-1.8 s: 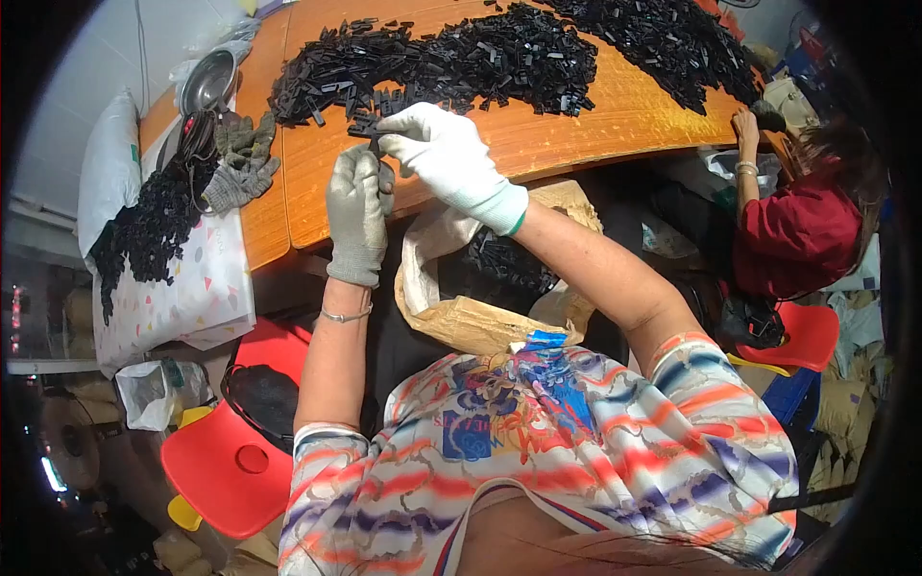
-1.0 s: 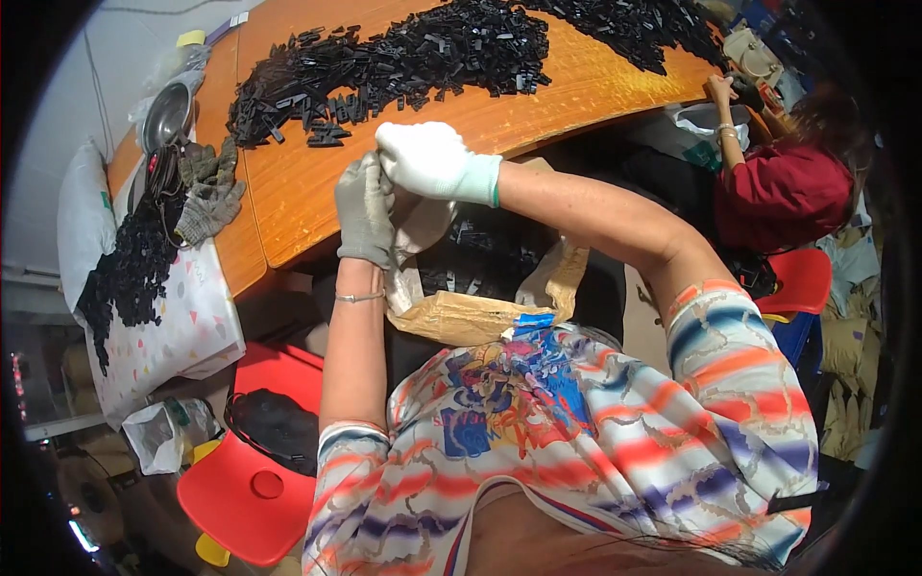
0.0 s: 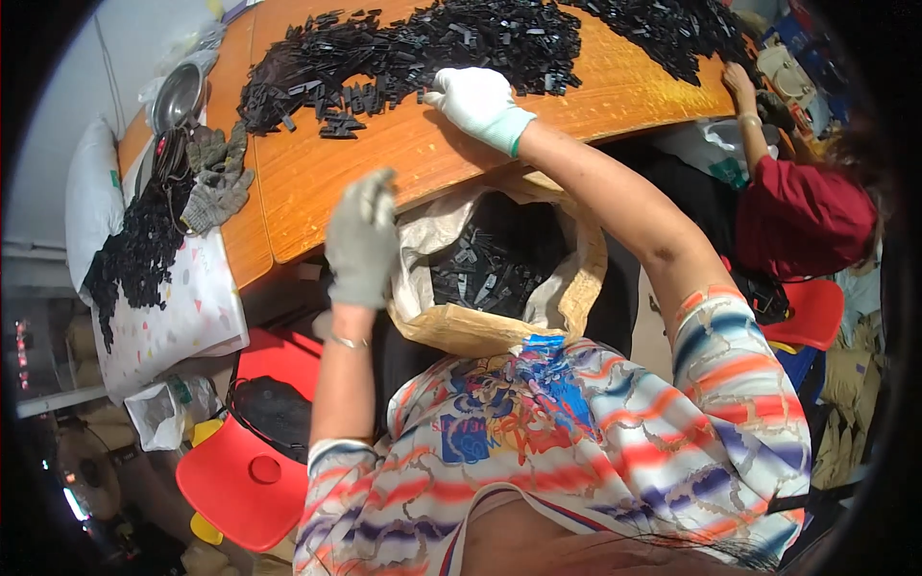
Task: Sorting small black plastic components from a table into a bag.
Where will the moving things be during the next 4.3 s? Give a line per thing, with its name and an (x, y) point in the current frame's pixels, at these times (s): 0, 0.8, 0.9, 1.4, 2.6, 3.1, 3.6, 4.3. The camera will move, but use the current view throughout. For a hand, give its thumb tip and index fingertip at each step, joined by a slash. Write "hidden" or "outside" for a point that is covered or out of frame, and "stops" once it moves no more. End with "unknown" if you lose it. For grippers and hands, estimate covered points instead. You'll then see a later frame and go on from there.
black plastic clip piece: (339, 137) (334, 144) (334, 145) (349, 143) (384, 150) (405, 189) hidden hidden
left hand: (387, 196)/(388, 177) (330, 150)/(322, 143) (330, 153)/(322, 144) (347, 152)/(360, 148) (375, 146)/(388, 162) (406, 195)/(416, 211) (388, 197)/(389, 177) (338, 133)/(331, 132)
right hand: (426, 100)/(442, 95) (440, 99)/(441, 100) (438, 93)/(444, 97) (366, 122)/(360, 116) (391, 155)/(399, 149) (408, 182)/(417, 190) (420, 150)/(431, 143) (425, 152)/(430, 154)

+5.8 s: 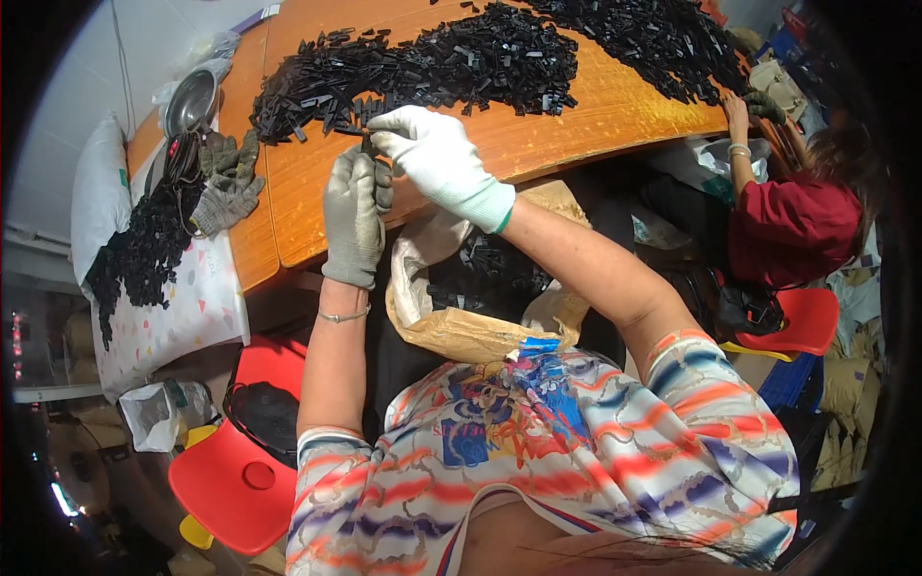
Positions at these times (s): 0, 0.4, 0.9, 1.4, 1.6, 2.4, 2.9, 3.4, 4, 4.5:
small black plastic piece: (369, 134) (372, 142) (397, 154) (422, 167) hidden hidden hidden hidden hidden hidden
black plastic clip piece: (366, 145) (367, 149) (393, 165) (419, 180) (431, 200) hidden hidden hidden hidden hidden
small black plastic piece: (429, 119) (429, 119) (429, 119) (429, 119) (429, 119) (420, 117) (406, 141) (371, 129) (373, 154) hidden
black plastic clip piece: hidden hidden hidden hidden hidden hidden (357, 136) (369, 145) (372, 158) (404, 153)
left hand: (361, 156)/(376, 149) (366, 156)/(379, 155) (387, 165)/(401, 179) (413, 183)/(425, 190) (433, 205)/(447, 220) (343, 134)/(344, 124) (365, 143)/(358, 128) (365, 156)/(381, 148) (367, 164)/(383, 167) (394, 152)/(407, 167)
right hand: (378, 136)/(373, 125) (379, 149)/(383, 138) (409, 178)/(412, 168) (438, 167)/(426, 165) (435, 194)/(442, 199) (428, 126)/(425, 127) (410, 137)/(412, 138) (382, 130)/(385, 122) (381, 161)/(383, 150) (408, 158)/(412, 151)

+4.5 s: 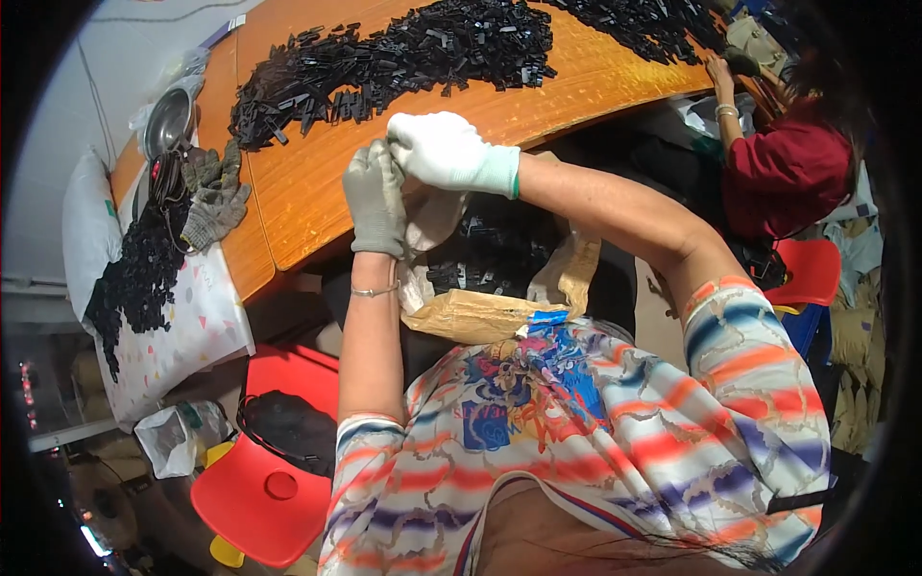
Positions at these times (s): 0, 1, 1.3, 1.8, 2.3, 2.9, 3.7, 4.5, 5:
left hand: (377, 142)/(392, 156) (382, 181)/(383, 159) (342, 119)/(351, 105) (331, 154)/(332, 144) (330, 152)/(322, 148) (328, 168)/(325, 159) (347, 156)/(329, 164) (361, 161)/(356, 155) (358, 170)/(360, 155)
right hand: (392, 146)/(396, 138) (401, 112)/(405, 116) (387, 112)/(387, 108) (389, 116)/(391, 114) (368, 110)/(370, 109) (400, 100)/(410, 98) (399, 120)/(392, 123) (367, 135)/(364, 135) (366, 141)/(362, 136)

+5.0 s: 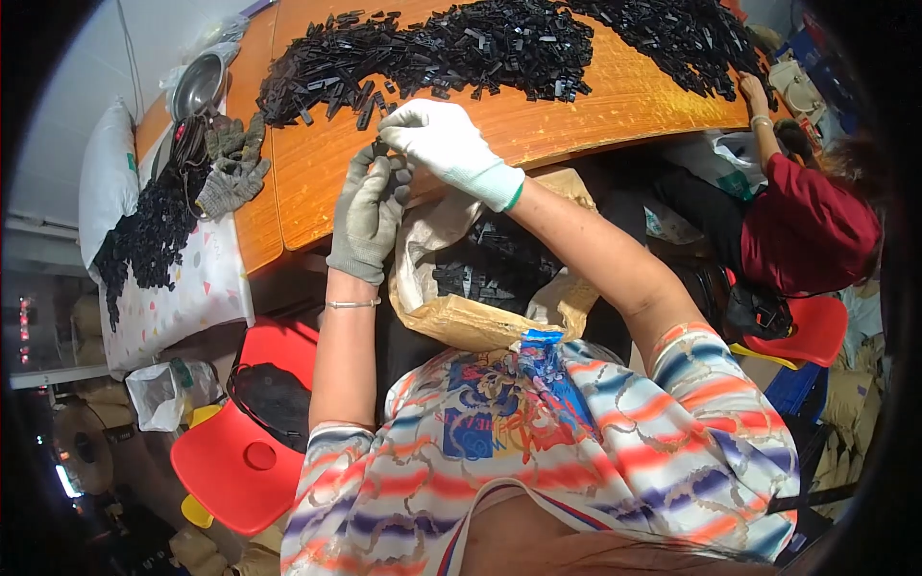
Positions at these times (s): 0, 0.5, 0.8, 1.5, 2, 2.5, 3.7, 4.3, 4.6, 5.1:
black plastic clip piece: (380, 150) (383, 148) (381, 147) (399, 149) (428, 174) hidden hidden hidden hidden hidden
black plastic clip piece: (389, 132) (389, 132) (389, 132) (389, 132) (389, 132) (389, 132) (363, 123) (365, 133) (373, 139) (407, 141)
left hand: (378, 160)/(383, 146) (382, 156)/(389, 150) (383, 157)/(389, 150) (399, 148)/(414, 164) (428, 181)/(442, 187) (417, 189)/(417, 171) (361, 134)/(374, 124) (367, 144)/(376, 136) (375, 147)/(385, 145) (397, 141)/(410, 158)
right hand: (390, 133)/(387, 127) (395, 134)/(392, 125) (392, 145)/(392, 134) (413, 161)/(418, 156) (442, 164)/(440, 172) (444, 106)/(450, 108) (399, 107)/(397, 105) (380, 121)/(383, 114) (381, 134)/(384, 124) (417, 148)/(421, 142)

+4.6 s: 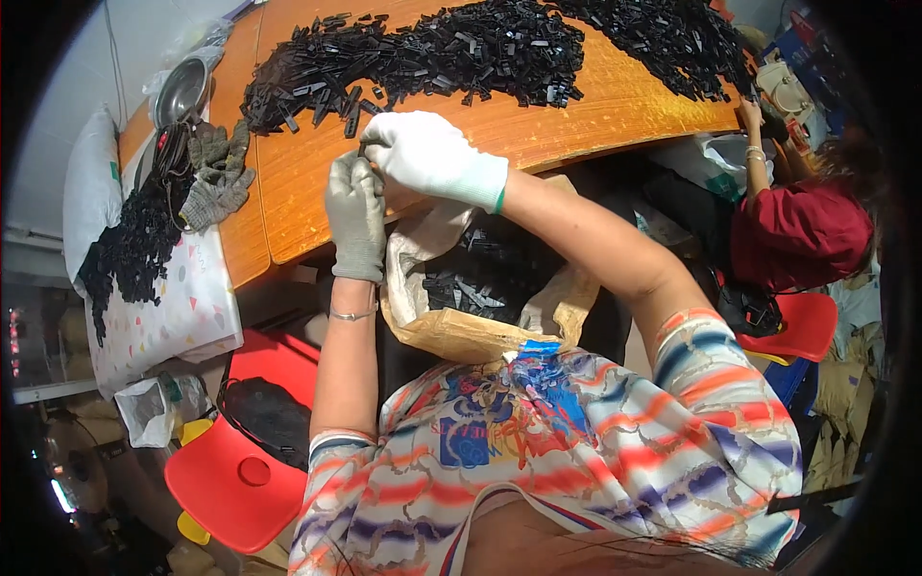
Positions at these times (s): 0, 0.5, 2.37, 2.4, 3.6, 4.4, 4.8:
black plastic clip piece: (362, 150) (395, 150) hidden hidden hidden hidden hidden
black plastic clip piece: hidden hidden (375, 109) (379, 110) (389, 156) (402, 123) (414, 181)
left hand: (362, 157)/(372, 155) (384, 150)/(398, 167) (373, 121)/(368, 113) (374, 122)/(373, 115) (381, 159)/(396, 164) (387, 129)/(401, 143) (416, 184)/(425, 201)
right hand: (369, 143)/(371, 133) (405, 157)/(409, 151) (408, 100)/(412, 101) (407, 99)/(410, 100) (404, 158)/(409, 147) (404, 119)/(411, 113) (426, 177)/(430, 182)

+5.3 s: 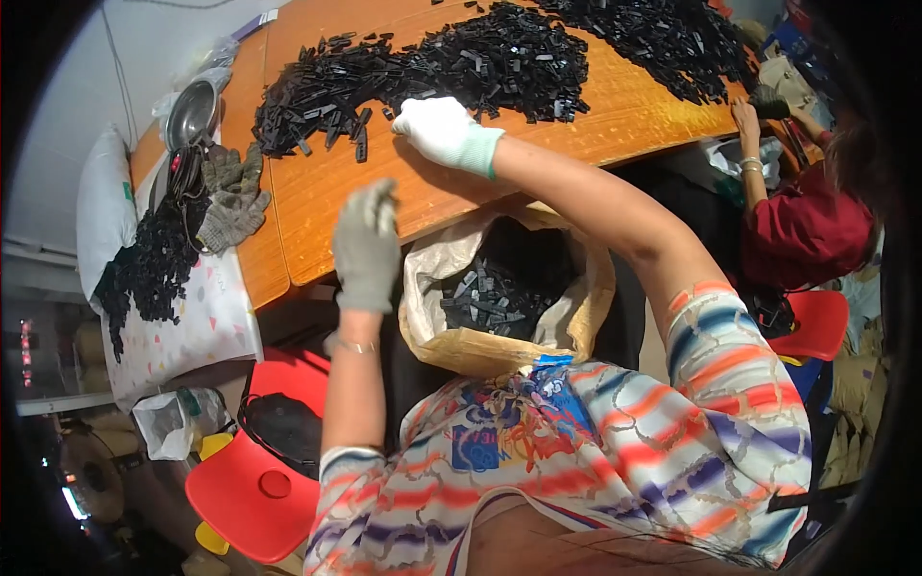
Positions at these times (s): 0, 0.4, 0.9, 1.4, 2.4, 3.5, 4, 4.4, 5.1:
black plastic clip piece: hidden hidden (369, 147) (378, 156) (385, 168) (395, 184) (418, 157) (430, 208) hidden
left hand: (389, 208)/(391, 189) (369, 142)/(355, 139) (374, 159)/(362, 147) (378, 166)/(384, 155) (390, 176)/(392, 166) (392, 185)/(411, 197) (406, 167)/(420, 174) (429, 211)/(443, 226) (367, 136)/(373, 127)
right hand: (409, 136)/(405, 133) (406, 132)/(409, 131) (422, 145)/(433, 146) (394, 141)/(390, 140) (395, 157)/(395, 145) (407, 195)/(412, 185) (426, 151)/(427, 147) (434, 201)/(447, 205) (430, 119)/(429, 115)

